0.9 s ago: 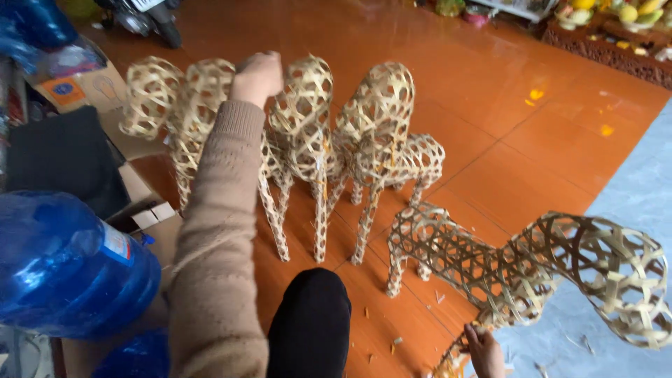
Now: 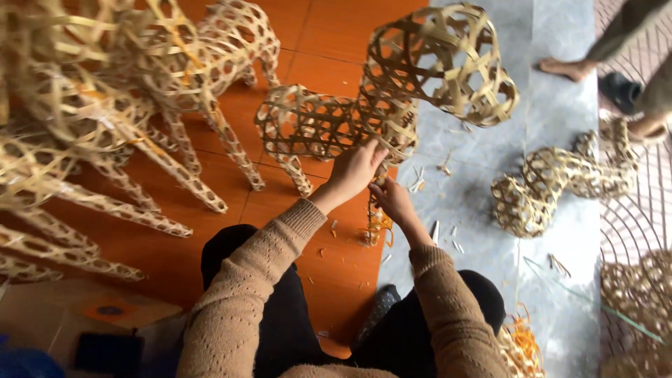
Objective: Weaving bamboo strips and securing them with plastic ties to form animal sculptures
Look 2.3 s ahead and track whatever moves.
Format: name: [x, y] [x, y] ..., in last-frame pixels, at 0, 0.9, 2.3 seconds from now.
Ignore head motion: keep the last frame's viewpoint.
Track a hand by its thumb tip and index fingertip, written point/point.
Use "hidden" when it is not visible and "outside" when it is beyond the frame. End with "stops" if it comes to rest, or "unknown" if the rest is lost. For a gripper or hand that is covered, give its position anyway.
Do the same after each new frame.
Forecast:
yellow-orange plastic tie: hidden [401, 143] [389, 133]
left hand: [387, 153]/[381, 153] [384, 148]/[381, 146] [372, 134]/[374, 139]
right hand: [366, 184]/[374, 191] [414, 157]/[414, 156] [389, 147]/[396, 146]

